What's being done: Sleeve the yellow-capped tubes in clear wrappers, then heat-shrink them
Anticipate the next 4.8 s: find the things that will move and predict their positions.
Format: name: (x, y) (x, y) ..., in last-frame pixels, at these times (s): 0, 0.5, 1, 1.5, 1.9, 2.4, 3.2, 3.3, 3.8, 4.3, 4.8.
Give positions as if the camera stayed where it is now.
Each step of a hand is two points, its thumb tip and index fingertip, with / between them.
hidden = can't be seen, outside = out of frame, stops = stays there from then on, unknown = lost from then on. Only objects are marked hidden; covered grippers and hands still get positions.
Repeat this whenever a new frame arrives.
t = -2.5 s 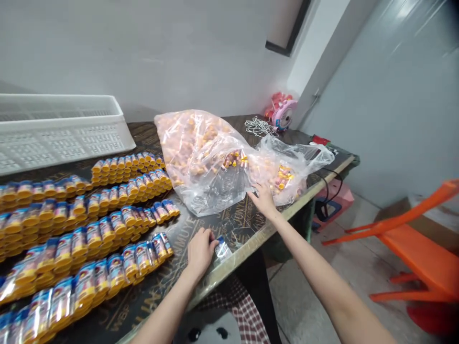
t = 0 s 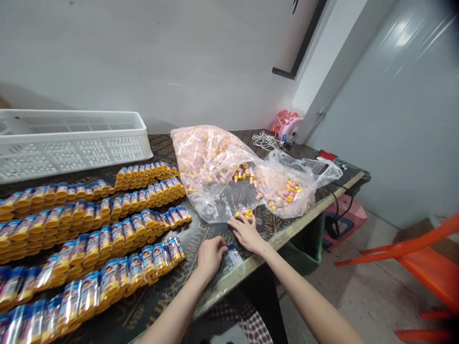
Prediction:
handful of yellow-capped pink tubes: (244, 216) (247, 215) (247, 215) (247, 215) (247, 215) (247, 215) (247, 215) (247, 215) (243, 213) (241, 234) (248, 237)
yellow-capped pink tube: hidden (249, 242) (244, 281) (234, 283) (221, 278) (229, 294) (231, 293) (226, 292) (41, 308) hidden hidden
clear wrapper with blue band: hidden (227, 255) (216, 265) (222, 267) (213, 264) (227, 284) (228, 284) (224, 284) (41, 301) hidden hidden
left hand: (225, 249)/(225, 249) (223, 252)/(216, 253) (210, 255)/(208, 259) (216, 261)/(215, 263) (218, 263)/(211, 251) (230, 275)/(229, 283) (231, 276)/(228, 282) (227, 274)/(224, 281) (82, 281)/(68, 290) (146, 257)/(146, 261) (226, 250)/(223, 251)
right hand: (237, 231)/(228, 223) (246, 243)/(238, 234) (231, 275)/(237, 247) (228, 284)/(227, 258) (233, 291)/(233, 266) (235, 306)/(228, 260) (232, 306)/(232, 258) (228, 305)/(229, 253) (236, 212)/(237, 205) (234, 238)/(233, 228) (238, 241)/(233, 232)

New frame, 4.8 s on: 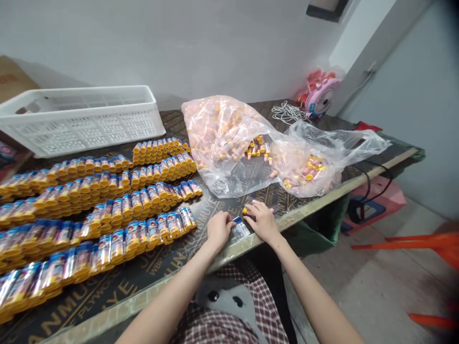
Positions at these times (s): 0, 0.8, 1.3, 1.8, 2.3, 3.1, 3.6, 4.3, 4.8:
yellow-capped pink tube: (247, 211) (259, 223) (250, 231) (237, 240) (241, 260) (171, 232) (97, 241) hidden hidden
clear wrapper with blue band: (239, 226) (225, 218) (230, 220) (231, 228) (238, 252) (170, 226) (97, 237) hidden hidden
yellow-capped pink tube: hidden hidden hidden hidden hidden hidden (251, 207) (254, 203) (266, 217)
left hand: (234, 223)/(232, 224) (232, 218)/(226, 214) (224, 213)/(223, 220) (235, 227)/(233, 220) (242, 245)/(243, 250) (177, 225)/(170, 220) (113, 224)/(100, 224) (234, 222)/(231, 221) (231, 222)/(232, 222)
right hand: (247, 216)/(243, 207) (265, 234)/(266, 225) (256, 247)/(255, 236) (248, 251)/(244, 236) (245, 270)/(244, 231) (249, 203)/(253, 192) (247, 206)/(248, 201) (252, 202)/(250, 199) (262, 209)/(263, 210)

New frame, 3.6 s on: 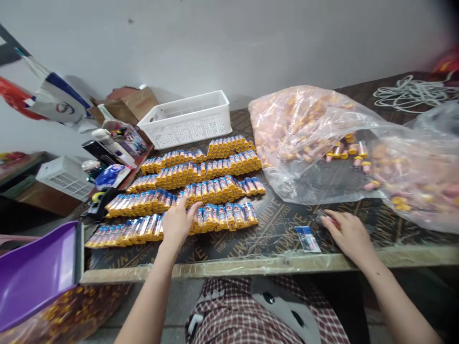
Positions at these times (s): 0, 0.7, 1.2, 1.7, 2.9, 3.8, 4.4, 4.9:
yellow-capped pink tube: (328, 221) (335, 217) (360, 241) (353, 249) (333, 250) (319, 276) (320, 275) (281, 249)
clear wrapper with blue band: hidden (306, 237) (307, 238) (299, 223) (298, 226) (317, 265) (316, 265) (281, 243)
left hand: (198, 203)/(189, 200) (302, 232)/(298, 229) (298, 231)/(299, 232) (308, 225)/(298, 221) (292, 216)/(290, 225) (327, 259)/(324, 264) (327, 260)/(316, 264) (286, 238)/(274, 232)
right hand: (323, 218)/(322, 212) (332, 215)/(328, 211) (354, 229)/(354, 229) (360, 268)/(362, 253) (345, 274)/(343, 254) (325, 291)/(328, 243) (325, 291)/(332, 242) (340, 233)/(346, 212)

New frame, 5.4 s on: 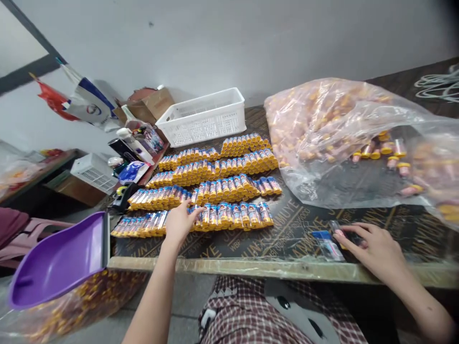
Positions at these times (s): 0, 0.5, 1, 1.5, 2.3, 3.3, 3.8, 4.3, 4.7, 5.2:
yellow-capped pink tube: (339, 234) (357, 234) (394, 232) (375, 252) (348, 258) (351, 286) (304, 249) (179, 212) hidden hidden
clear wrapper with blue band: hidden (328, 243) (324, 241) (321, 225) (327, 233) (348, 274) (302, 242) (179, 209) hidden hidden
yellow-capped pink tube: hidden hidden hidden hidden (366, 245) (366, 245) (366, 245) (358, 235) (353, 229) (372, 230)
left hand: (200, 205)/(191, 203) (323, 240)/(317, 232) (316, 235)/(314, 234) (332, 226)/(322, 226) (335, 231)/(324, 229) (361, 273)/(354, 274) (311, 242)/(297, 238) (191, 205)/(182, 205) (268, 215)/(265, 215) (315, 233)/(311, 233)
right hand: (334, 233)/(340, 230) (346, 233)/(351, 235) (389, 233)/(394, 228) (389, 275)/(391, 258) (367, 284)/(358, 263) (356, 301)/(370, 254) (344, 263)/(362, 226) unknown

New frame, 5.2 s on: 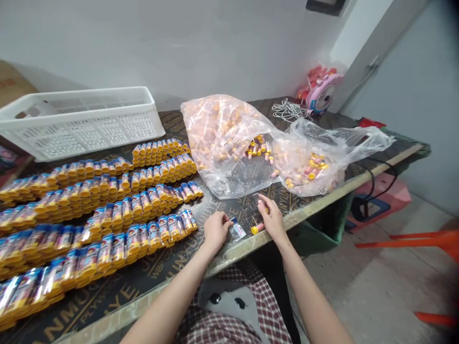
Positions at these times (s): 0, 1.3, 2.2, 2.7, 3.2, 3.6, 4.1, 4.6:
yellow-capped pink tube: (263, 205) (254, 229) (245, 254) (246, 254) (245, 255) (173, 221) (151, 223) hidden
clear wrapper with blue band: (235, 227) (231, 218) (243, 245) (243, 246) (240, 248) (165, 219) (148, 221) hidden
yellow-capped pink tube: (257, 228) hidden hidden hidden hidden (256, 229) (260, 212) (264, 214)
left hand: (230, 223)/(228, 224) (225, 212)/(223, 217) (249, 240)/(249, 239) (250, 241)/(245, 242) (248, 241)/(243, 242) (178, 215)/(171, 214) (166, 211)/(150, 214) (231, 224)/(227, 224)
right hand: (260, 205)/(258, 196) (262, 246)/(260, 231) (252, 263)/(248, 225) (250, 265)/(249, 225) (248, 265)/(248, 224) (257, 225)/(256, 214) (261, 212)/(262, 213) (264, 213)/(267, 206)

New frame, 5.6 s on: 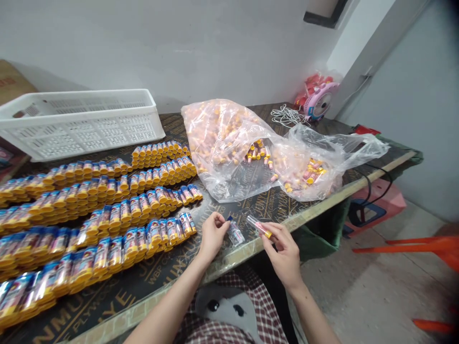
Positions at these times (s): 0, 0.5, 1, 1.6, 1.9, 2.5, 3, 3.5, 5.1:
yellow-capped pink tube: (260, 227) (255, 232) (243, 238) (246, 258) (247, 258) (245, 257) (184, 220) hidden hidden
clear wrapper with blue band: (232, 226) (230, 222) (235, 224) (244, 248) (245, 249) (243, 249) (183, 215) hidden hidden
left hand: (231, 222)/(226, 224) (226, 215)/(223, 220) (238, 224)/(234, 219) (251, 245)/(246, 250) (253, 247)/(245, 250) (251, 246)/(245, 250) (189, 217)/(182, 208) (201, 207)/(198, 210) (231, 233)/(230, 230)
right hand: (265, 236)/(261, 226) (261, 248)/(260, 236) (253, 250)/(248, 234) (250, 268)/(253, 227) (250, 267)/(255, 226) (249, 265)/(255, 225) (206, 231)/(211, 207) unknown

